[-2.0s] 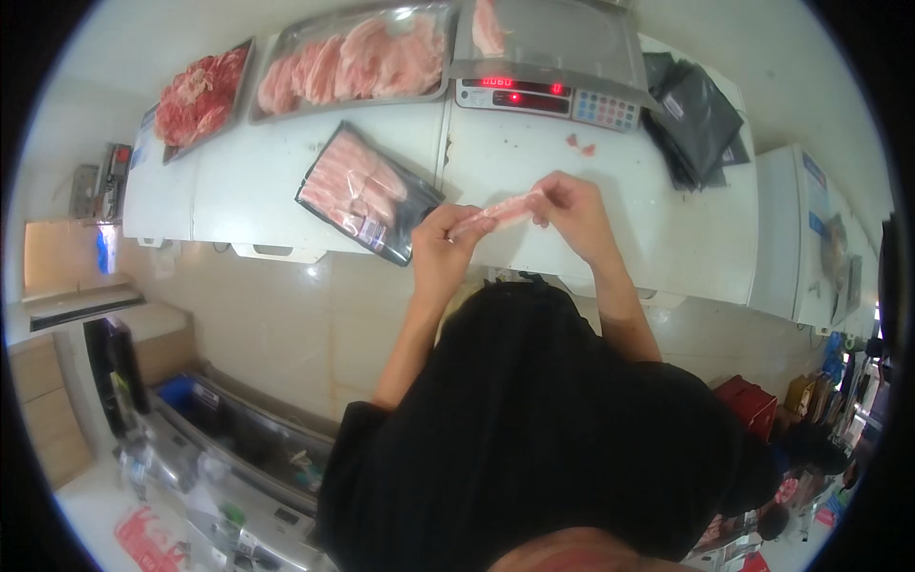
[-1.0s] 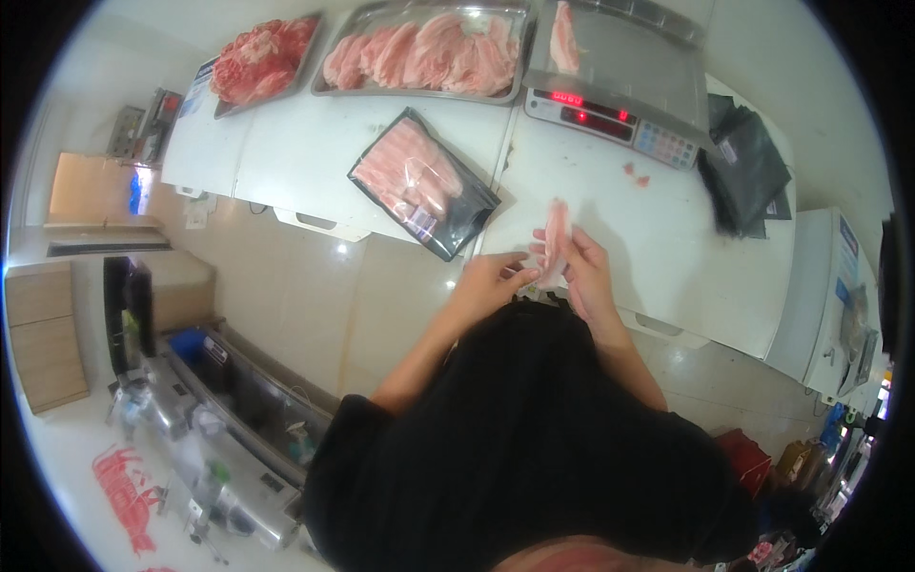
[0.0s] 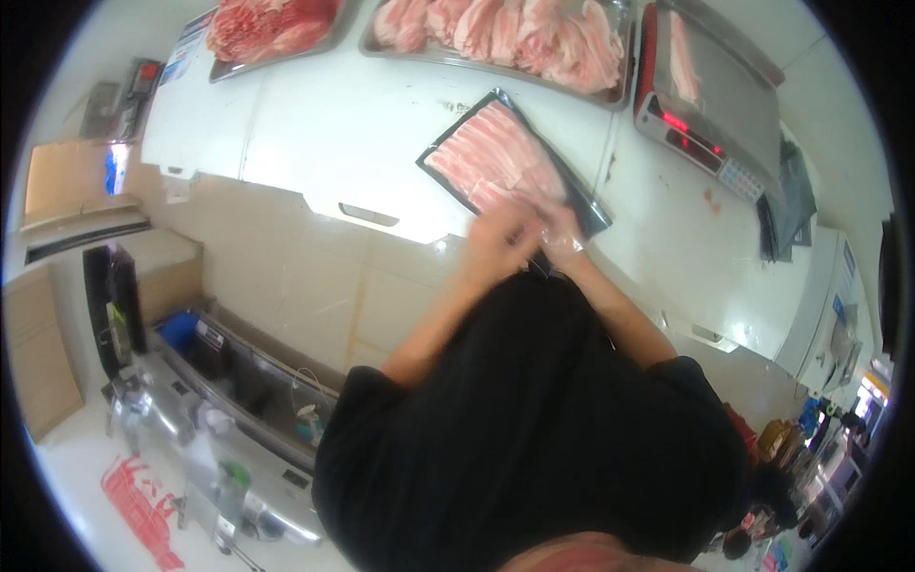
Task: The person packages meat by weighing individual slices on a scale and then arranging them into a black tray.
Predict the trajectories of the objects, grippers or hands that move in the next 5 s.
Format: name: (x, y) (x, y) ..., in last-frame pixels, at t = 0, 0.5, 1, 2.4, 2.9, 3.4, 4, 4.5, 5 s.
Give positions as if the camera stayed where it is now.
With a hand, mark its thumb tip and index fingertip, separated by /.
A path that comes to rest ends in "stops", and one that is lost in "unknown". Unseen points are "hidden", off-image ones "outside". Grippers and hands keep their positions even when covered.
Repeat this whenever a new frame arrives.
pork belly slice: (682, 60) (682, 60) (682, 60) (615, 199) (649, 265) (644, 276) (652, 279) (646, 288) (643, 278)
left hand: (538, 226)/(535, 222) (487, 195)/(485, 187) (454, 199)/(454, 185) (601, 226)/(606, 204) (637, 280)/(643, 261) (629, 276)/(629, 260) (641, 289)/(659, 273) (638, 287)/(631, 279) (647, 292)/(643, 264)
right hand: (523, 216)/(515, 193) (532, 226)/(532, 214) (632, 236)/(633, 231) (599, 200)/(604, 189) (657, 268)/(660, 251) (658, 266)/(650, 257) (653, 280)/(648, 263) (653, 282)/(652, 274) (670, 262)/(655, 264)

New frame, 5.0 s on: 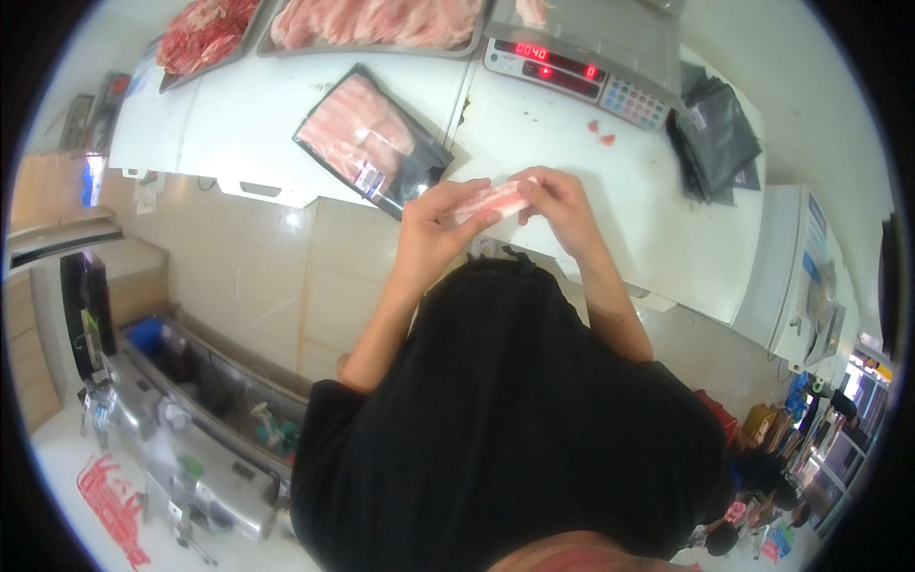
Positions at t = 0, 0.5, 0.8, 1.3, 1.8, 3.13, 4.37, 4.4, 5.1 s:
pork belly slice: (489, 203) (493, 199) (505, 197) (499, 189) (488, 186) (370, 147) hidden hidden hidden
pork belly slice: (532, 11) (532, 11) (532, 11) (532, 11) (532, 11) (532, 11) hidden hidden (552, 11)
left hand: (494, 216)/(485, 187) (483, 205)/(477, 197) (485, 215)/(486, 200) (483, 209)/(478, 207) (480, 224)/(478, 217) (360, 143)/(359, 136) (353, 147)/(348, 134) (347, 146)/(342, 134) (280, 177)/(277, 175)
right hand: (523, 183)/(510, 190) (527, 173)/(511, 182) (543, 162)/(519, 168) (509, 179)/(510, 157) (487, 192)/(481, 177) (387, 152)/(389, 137) (425, 196)/(419, 185) (437, 199)/(431, 189) outside/(553, 1)

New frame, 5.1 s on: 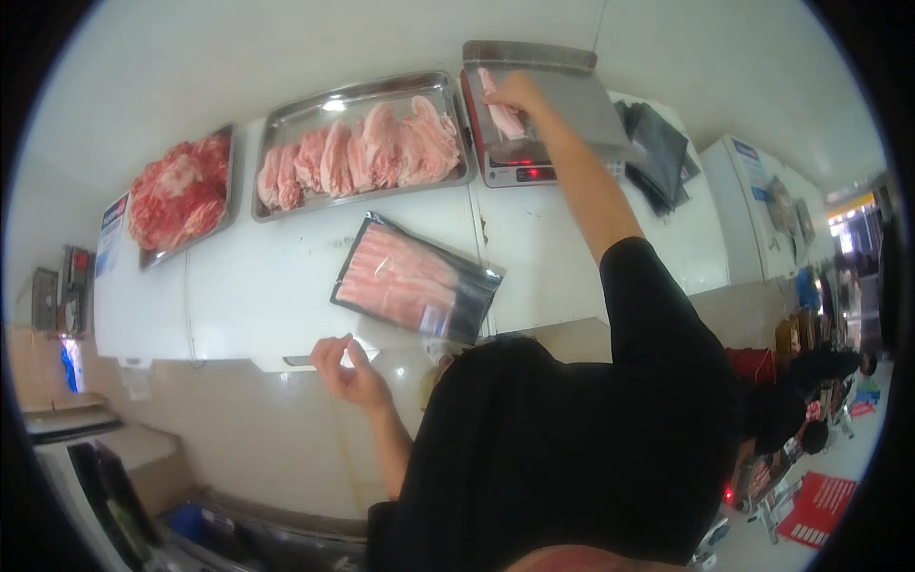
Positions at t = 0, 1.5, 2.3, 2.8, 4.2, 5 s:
pork belly slice: (500, 107) (544, 293) (554, 293) (553, 291) (548, 288) (443, 293)
left hand: (351, 341)/(348, 340) (553, 295)/(547, 274) (561, 307)/(557, 292) (554, 310)/(545, 284) (560, 324)/(557, 327) (483, 320)/(477, 323)
right hand: (485, 102)/(503, 99) (567, 283)/(563, 281) (572, 298)/(563, 287) (586, 277)/(581, 275) (556, 284)/(546, 271) (464, 299)/(448, 285)

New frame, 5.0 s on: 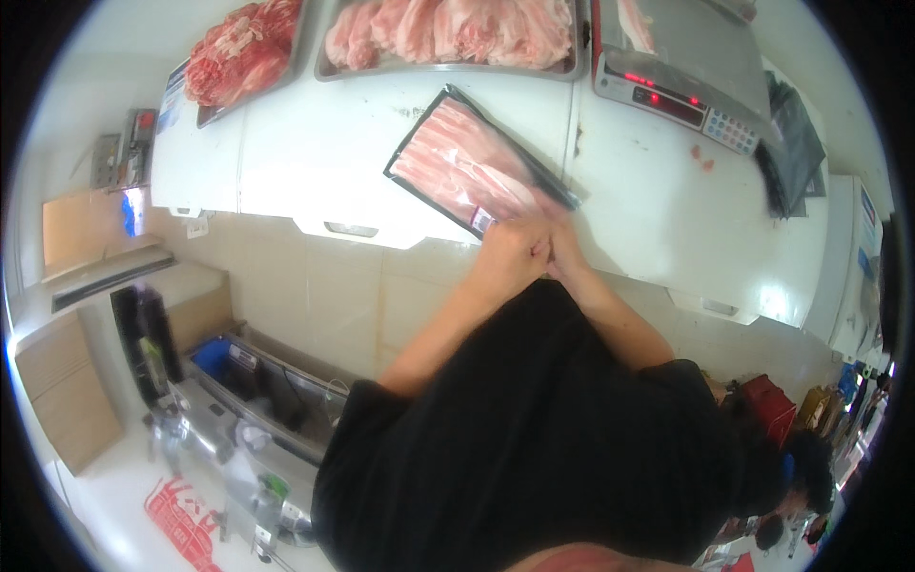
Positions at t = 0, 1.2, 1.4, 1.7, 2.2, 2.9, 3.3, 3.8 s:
pork belly slice: (635, 24) (635, 24) (635, 24) (635, 24) (635, 24) (648, 16) (701, 129) (637, 248)
left hand: (542, 240)/(534, 243) (474, 166)/(473, 157) (473, 165)/(472, 156) (466, 168)/(464, 157) (409, 196)/(405, 191) (443, 226)/(440, 222) (619, 231)/(618, 206) (638, 239)/(640, 223)
right hand: (529, 209)/(517, 186) (533, 197)/(539, 189) (531, 202)/(537, 192) (537, 213)/(542, 207) (641, 17)/(659, 7) outside (699, 96)/(708, 67) (695, 195)/(698, 164)

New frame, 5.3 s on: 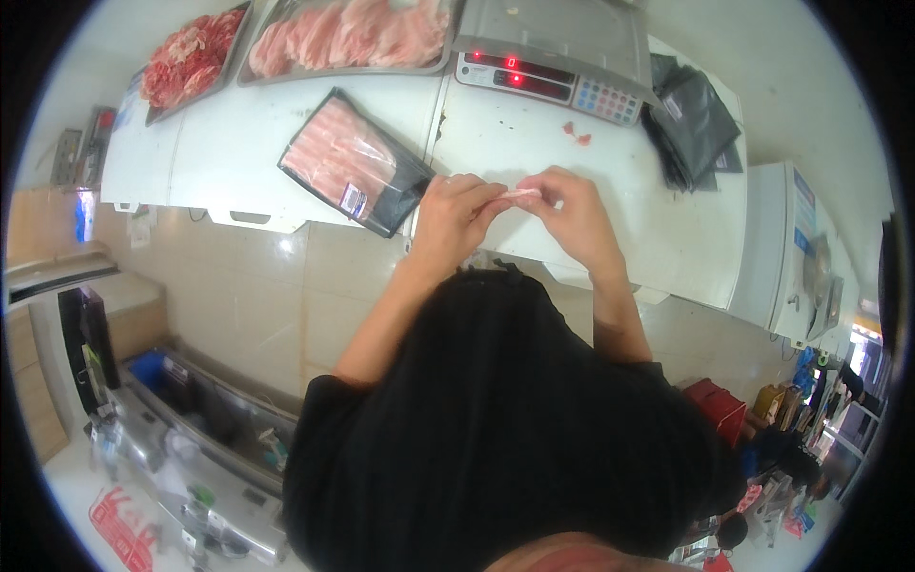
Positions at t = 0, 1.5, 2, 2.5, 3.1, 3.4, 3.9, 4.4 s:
pork belly slice: (515, 196) (513, 195) (507, 197) (482, 200) (386, 164) (363, 138) (357, 126) hidden
left hand: (503, 204)/(505, 184) (487, 215)/(489, 216) (510, 212)/(506, 185) (453, 201)/(450, 197) (412, 210)/(400, 209) (409, 210)/(397, 209) (353, 143)/(359, 135) (360, 145)/(364, 136)
right hand: (525, 200)/(523, 186) (540, 166)/(545, 171) (507, 193)/(512, 183) (516, 214)/(483, 192) (421, 207)/(404, 180) (386, 165)/(383, 144) (390, 161)/(381, 145) (411, 194)/(417, 172)

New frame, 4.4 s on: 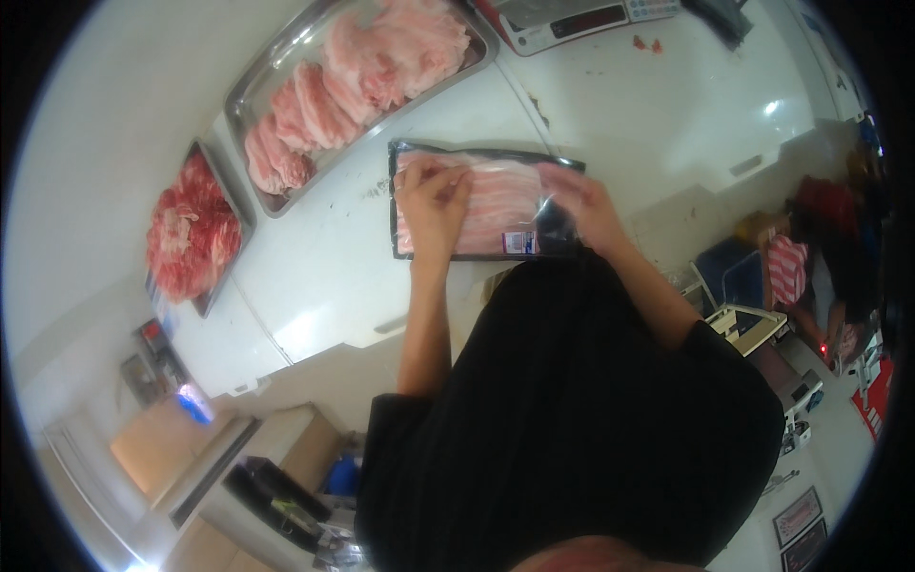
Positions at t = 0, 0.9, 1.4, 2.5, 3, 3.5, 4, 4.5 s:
black vacuum bag filled with pork slices: (483, 203) (472, 201) (481, 216) (282, 312) stops
empty black vacuum bag: (722, 14) (722, 14) (722, 14) (722, 14) (722, 14) outside (729, 115) (543, 165)
left hand: (466, 182)/(464, 171) (536, 243)/(550, 270) (534, 261)/(546, 280) (380, 301)/(394, 313) (466, 215)/(470, 245) (643, 145)/(643, 160) (620, 105)/(627, 108) (472, 217)/(460, 209)
right hand: (552, 195)/(539, 170) (552, 156)/(569, 168) (548, 158)/(567, 169) (409, 216)/(424, 226) (652, 62)/(645, 62) (712, 3)/outside (698, 195)/(696, 192) (635, 165)/(624, 165)

